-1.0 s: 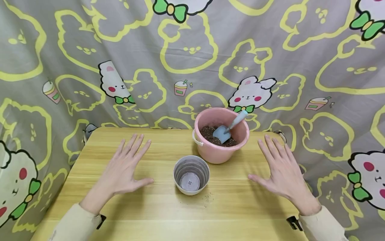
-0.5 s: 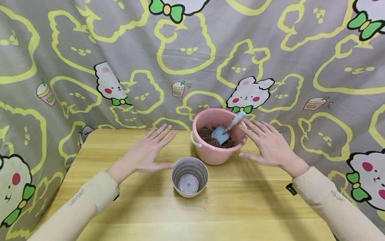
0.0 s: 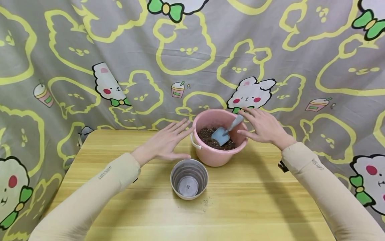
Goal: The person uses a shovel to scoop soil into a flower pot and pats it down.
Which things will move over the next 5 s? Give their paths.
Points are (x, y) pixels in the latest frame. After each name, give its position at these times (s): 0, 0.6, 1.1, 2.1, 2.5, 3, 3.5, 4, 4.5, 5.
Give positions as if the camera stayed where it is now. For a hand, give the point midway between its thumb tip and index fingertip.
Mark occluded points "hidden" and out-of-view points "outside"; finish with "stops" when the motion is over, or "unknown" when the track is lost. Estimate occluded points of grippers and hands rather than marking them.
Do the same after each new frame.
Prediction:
light blue garden shovel: (227, 131) (227, 131) (227, 132) (224, 131) (223, 123) (220, 131) (220, 135) (221, 134) (225, 132) (228, 129)
left hand: (192, 142) (201, 136) stops
right hand: (240, 122) (239, 117) (238, 118) (231, 118) (230, 114) (228, 123) (229, 126) (232, 124) (240, 120) (247, 118)

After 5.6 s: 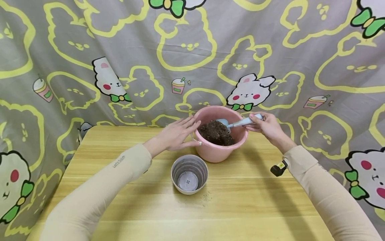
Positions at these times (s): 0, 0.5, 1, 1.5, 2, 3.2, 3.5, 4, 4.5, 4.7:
light blue garden shovel: (230, 125) (230, 126) (222, 138) (217, 152) (213, 156) (209, 156) (208, 155) (208, 156) (215, 150) (218, 144)
left hand: (200, 133) (189, 150) (181, 169) stops
right hand: (250, 115) (250, 115) (242, 126) (234, 140) (231, 144) (222, 146) (222, 147) (224, 147) (233, 139) (238, 132)

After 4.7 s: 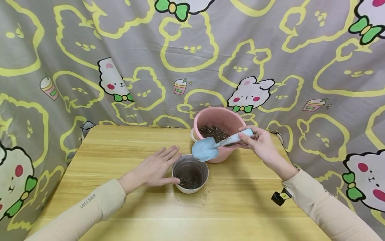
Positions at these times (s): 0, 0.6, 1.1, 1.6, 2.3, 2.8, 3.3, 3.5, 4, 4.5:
light blue garden shovel: (219, 144) (230, 123) (229, 121) (225, 121) (223, 123) (216, 127) (216, 130) (218, 132) (223, 132) (225, 130)
left hand: (181, 168) (192, 141) (202, 136) (204, 132) unknown
right hand: (239, 133) (249, 112) (245, 111) (237, 112) (233, 115) (224, 118) (225, 122) (228, 123) (234, 123) (240, 120)

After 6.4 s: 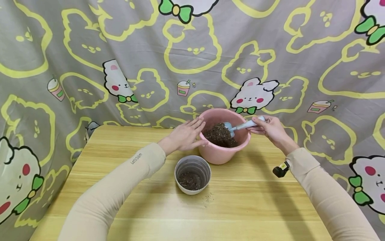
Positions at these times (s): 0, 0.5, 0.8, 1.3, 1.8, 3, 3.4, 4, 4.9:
light blue garden shovel: (234, 129) (234, 127) (233, 129) (224, 140) (219, 151) (210, 157) (209, 156) (210, 158) (228, 132)
left hand: (207, 132) (204, 134) (197, 143) (186, 162) (184, 169) (183, 171) (183, 171) (183, 171) (188, 152)
right hand: (253, 119) (254, 118) (252, 119) (244, 129) (234, 139) (222, 150) (223, 151) (227, 150) (249, 122)

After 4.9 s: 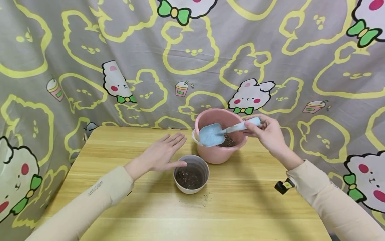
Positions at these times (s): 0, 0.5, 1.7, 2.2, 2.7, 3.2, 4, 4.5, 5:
light blue garden shovel: (226, 131) (231, 122) (230, 123) (223, 127) (221, 129) (229, 128) (222, 134) stops
left hand: (186, 152) (197, 139) (205, 131) unknown
right hand: (246, 121) (247, 114) (240, 115) (232, 120) (230, 120) (235, 119) (227, 127) (225, 125) (231, 122)

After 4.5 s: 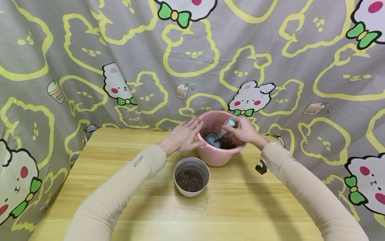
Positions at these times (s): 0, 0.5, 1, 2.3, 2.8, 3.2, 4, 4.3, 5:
light blue garden shovel: (220, 135) (222, 134) (224, 134) (229, 129) (232, 128) (233, 127) (232, 132) (225, 141) (216, 155)
right hand: (225, 127) (231, 124) (237, 124) (245, 119) (247, 119) (249, 119) (251, 122) (244, 130) (231, 144)

